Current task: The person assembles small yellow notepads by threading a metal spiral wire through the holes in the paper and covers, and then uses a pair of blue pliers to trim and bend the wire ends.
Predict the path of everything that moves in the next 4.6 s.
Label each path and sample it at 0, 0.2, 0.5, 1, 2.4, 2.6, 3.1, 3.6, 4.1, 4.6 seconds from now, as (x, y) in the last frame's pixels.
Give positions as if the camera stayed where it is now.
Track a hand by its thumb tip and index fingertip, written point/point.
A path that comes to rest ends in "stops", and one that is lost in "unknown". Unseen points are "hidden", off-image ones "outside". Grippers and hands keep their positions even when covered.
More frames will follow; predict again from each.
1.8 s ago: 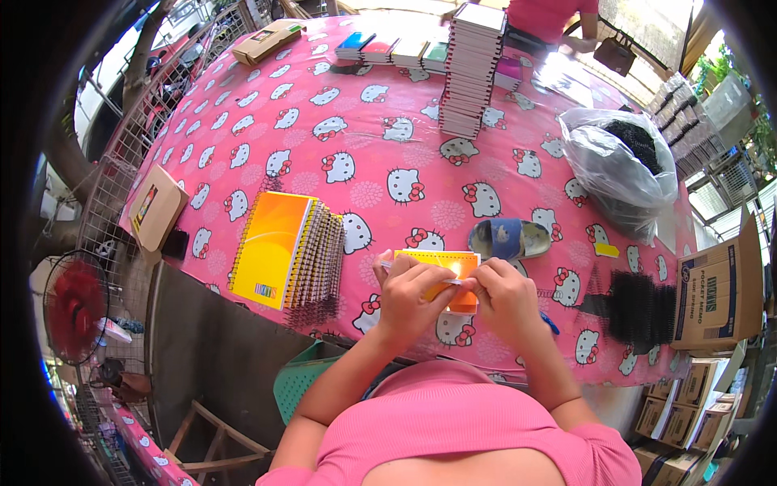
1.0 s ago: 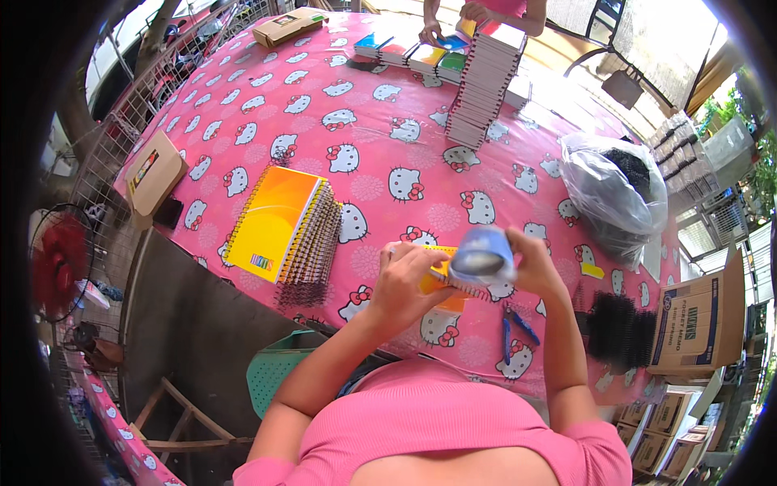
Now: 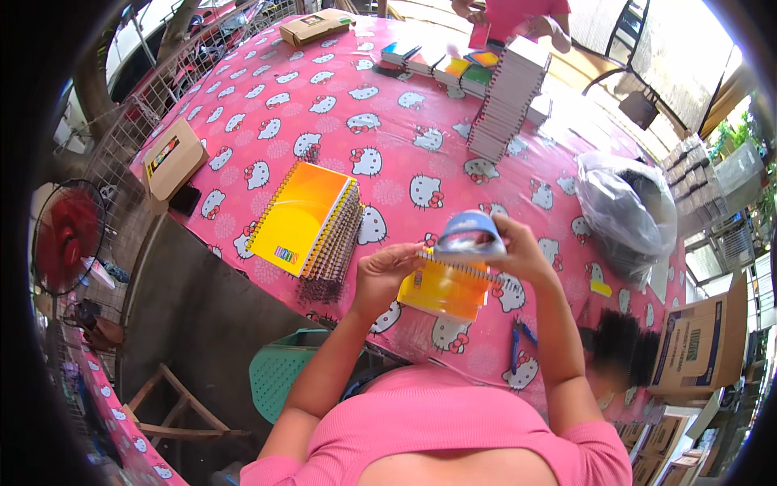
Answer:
yellow notepad: (449, 279) (458, 276) (457, 253) (458, 267) (305, 206) (301, 217) stops
yellow notepad: (442, 306) (442, 306) (442, 306) (442, 306) (442, 306) (442, 306) (448, 277) (450, 282) (465, 292) (480, 294)
blue slipper: (471, 239) (516, 237) stops
blue pliers: (520, 339) (520, 339) (520, 335) (493, 326) (548, 334) stops
black spiral wire: (467, 270) (468, 258) (483, 265) (472, 281) (341, 227) (333, 234) (333, 226) stops
left hand: (420, 262)/(421, 245) (433, 259)/(432, 246) (453, 297)/(458, 289) (455, 302)/(447, 291) (211, 249)/(240, 209) (230, 244)/(264, 214) (227, 236)/(208, 210) (266, 212)/(264, 197) (443, 295)/(420, 236) (453, 289)/(463, 283)
right hand: (489, 256)/(489, 231) (525, 261)/(539, 238) (508, 348)/(528, 327) (473, 341)/(488, 318) (341, 186)/(358, 160) (325, 193)/(340, 166) (478, 274)/(488, 264) (472, 280)/(489, 264) (461, 290)/(477, 288) (572, 305)/(582, 313)

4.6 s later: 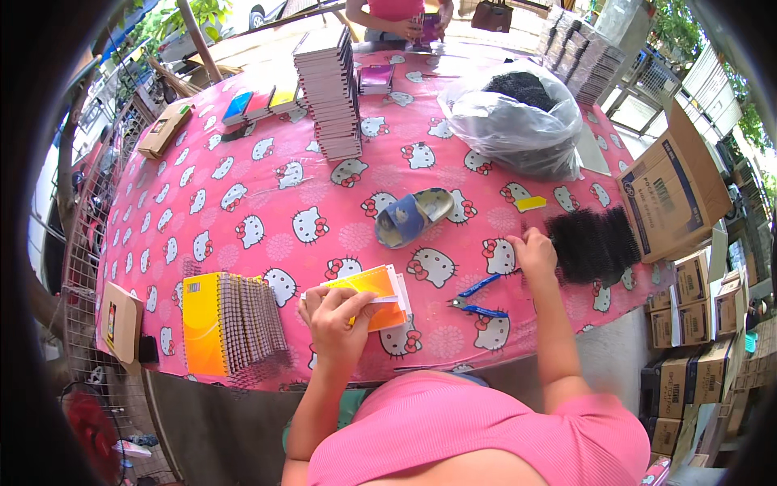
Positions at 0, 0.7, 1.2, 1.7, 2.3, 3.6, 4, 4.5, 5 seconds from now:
blue slipper: (414, 216) (414, 216) (414, 216) (414, 216) (414, 216) (410, 237) (399, 220) (384, 232) (411, 219)
black spiral wire: (520, 270) (421, 284) (412, 290) (402, 291) (412, 290) (375, 284) (386, 280) (383, 293) (412, 278)
left hand: (366, 305)/(369, 295) (382, 302)/(372, 293) (382, 302)/(373, 292) (387, 301)/(371, 290) (381, 307)/(370, 293) (345, 296)/(333, 277) (373, 314)/(355, 291) (342, 308)/(339, 296) (354, 297)/(341, 286)
right hand: (511, 238)/(527, 239) (419, 286)/(407, 276) (407, 296)/(398, 281) (411, 301)/(406, 288) (416, 280)/(404, 269) (413, 256)/(399, 230) (424, 224)/(414, 206) (404, 242)/(396, 221) (419, 239)/(404, 209)

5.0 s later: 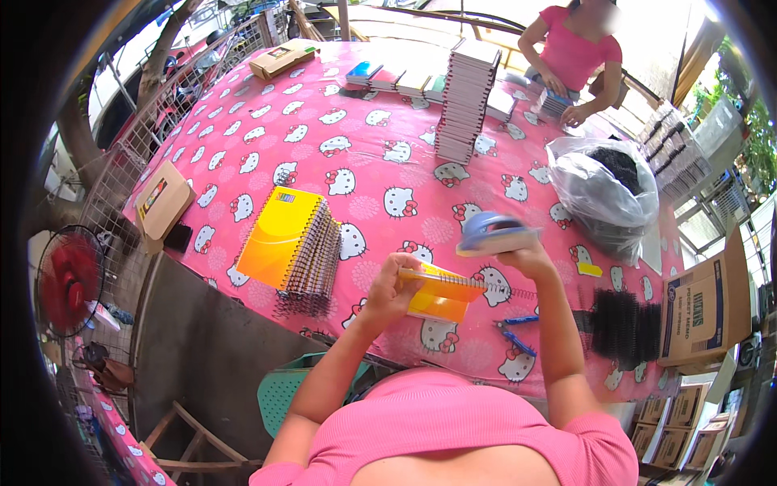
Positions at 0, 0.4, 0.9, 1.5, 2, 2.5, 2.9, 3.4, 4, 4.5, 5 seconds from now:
yellow notepad: (442, 289) (441, 285) (438, 294) (442, 292) (425, 291) (425, 292) (425, 296) (423, 297) (422, 298) (444, 314) (427, 342)
blue slipper: (495, 236) (461, 241) (459, 236) (468, 239) (472, 247) stops
black spiral wire: (480, 284) (457, 276) (444, 285) (446, 281) (427, 279) (428, 279) (427, 283) (423, 286) (423, 286) (437, 273) (425, 305)
left hand: (421, 279)/(416, 264) (407, 274)/(405, 256) (399, 284)/(399, 264) (409, 280)/(408, 263) (226, 402)/(196, 361) (378, 311)/(370, 272) (411, 291)/(414, 276) (404, 292)/(407, 280) (405, 292)/(406, 279) (406, 260)/(427, 253) (417, 315)/(423, 303)
right hand: (494, 256)/(491, 225) (468, 249)/(464, 220) (472, 250)/(463, 220) (493, 244)/(492, 222) (434, 291)/(438, 280) (430, 290)/(441, 278) (433, 293)/(442, 280) (430, 290)/(438, 284) (431, 290)/(438, 281) (434, 291)/(421, 273) (437, 311)/(434, 306)

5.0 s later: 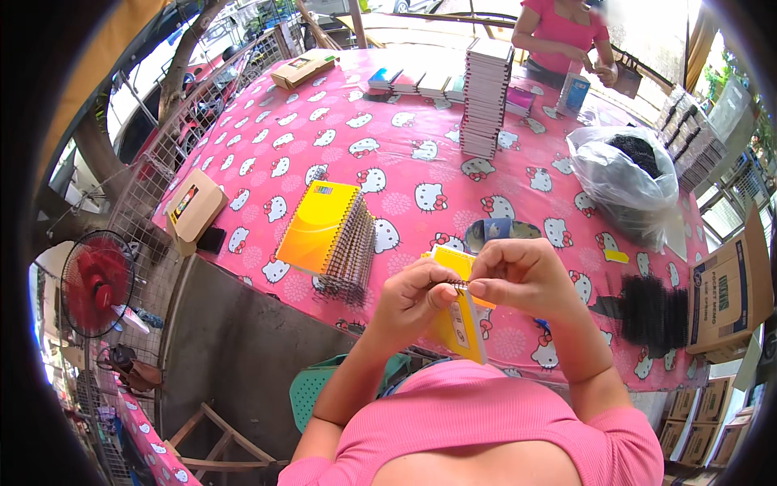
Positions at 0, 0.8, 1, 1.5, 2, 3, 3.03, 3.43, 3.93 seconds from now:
yellow notepad: (463, 322) (410, 203) (314, 212) (313, 220) stops
black spiral wire: (460, 287) (396, 170) (357, 185) (290, 215) stops
left hand: (454, 290)/(458, 281) (288, 294)/(255, 257) (258, 243)/(268, 226) (253, 250)/(251, 240) (376, 431)/(371, 423) (367, 429)/(361, 423) stops
right hand: (473, 284)/(470, 281) (424, 206)/(436, 191) (299, 263)/(308, 233) (378, 181)/(390, 166) (525, 404)/(523, 400) (524, 408)/(520, 404) (524, 407)/(520, 403) (522, 408)/(521, 404) (520, 415)/(526, 410)

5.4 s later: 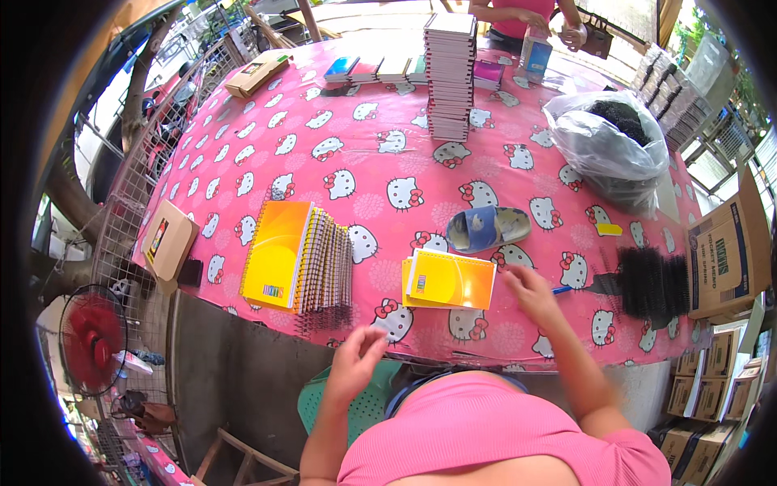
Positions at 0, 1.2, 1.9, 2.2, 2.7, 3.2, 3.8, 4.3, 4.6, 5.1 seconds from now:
blue slipper: (488, 228) (488, 228) (488, 228) (488, 228) (488, 228) (483, 225) (513, 228) (453, 246) (497, 229) (497, 229)
blue pliers: (561, 290) (561, 290) (561, 290) (561, 290) (561, 290) (561, 290) (561, 290) (561, 290) (561, 290) (488, 320)
black spiral wire: hidden (592, 286) (495, 279) (491, 279) (475, 280) (488, 281) (504, 281) (460, 277) (455, 268) (462, 276)
left hand: (385, 344)/(383, 334) (464, 283)/(459, 275) (464, 283)/(462, 274) (462, 283)/(457, 271) (456, 285)/(454, 273) (462, 286)/(454, 265) (451, 282)/(438, 257) (414, 282)/(406, 261) (422, 282)/(412, 274) (450, 305)/(444, 295)
right hand: (503, 277)/(507, 278) (590, 281)/(592, 270) (501, 287)/(489, 274) (487, 282)/(489, 268) (475, 281)/(483, 275) (504, 235)/(507, 215) (507, 247)/(498, 222) (483, 251)/(469, 229) (524, 269)/(528, 230) (490, 338)/(497, 301)

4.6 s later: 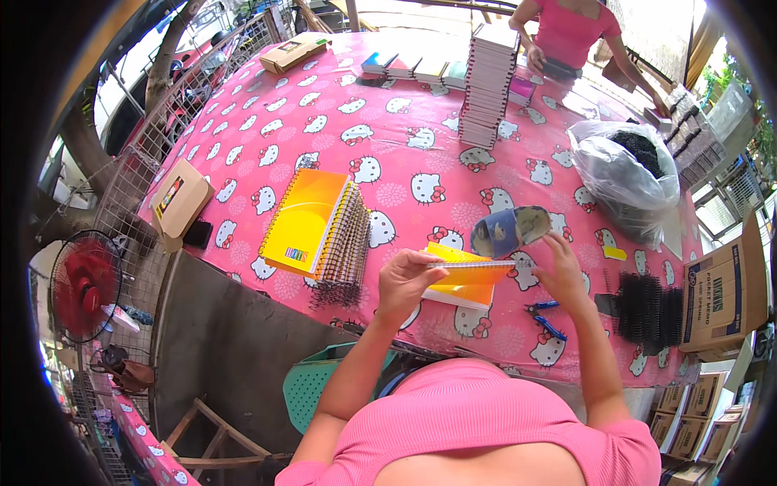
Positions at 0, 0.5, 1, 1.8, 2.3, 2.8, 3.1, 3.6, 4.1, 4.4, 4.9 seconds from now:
yellow notepad: (467, 273) (472, 269) (479, 272) (305, 210) (305, 217) stops
yellow notepad: (461, 293) (461, 293) (461, 293) (461, 293) (461, 293) (478, 265) (469, 275) stops
blue pliers: (543, 316) (501, 315) (495, 325) (534, 322) (564, 318) stops
black spiral wire: (474, 264) (479, 271) (485, 270) (342, 226) (333, 222) stops
black spiral wire: hidden hidden hidden hidden hidden hidden hidden (594, 305) (530, 278) (508, 278) (498, 276)
left hand: (441, 271)/(434, 262) (465, 296)/(463, 285) (468, 295)/(468, 287) (223, 270)/(246, 230) (199, 345)/(191, 303) (428, 269)/(405, 230) (449, 274)/(446, 241) (476, 279)/(477, 271) (484, 285)/(477, 276) stops
right hand: (534, 278)/(544, 241) (499, 334)/(510, 299) (498, 335)/(488, 324) (347, 175)/(349, 153) (464, 238)/(477, 221) (499, 271)/(508, 266) (476, 277)/(488, 268) (602, 287)/(609, 274) (511, 281)/(513, 267) (505, 286)/(503, 275) (502, 281)/(500, 270)

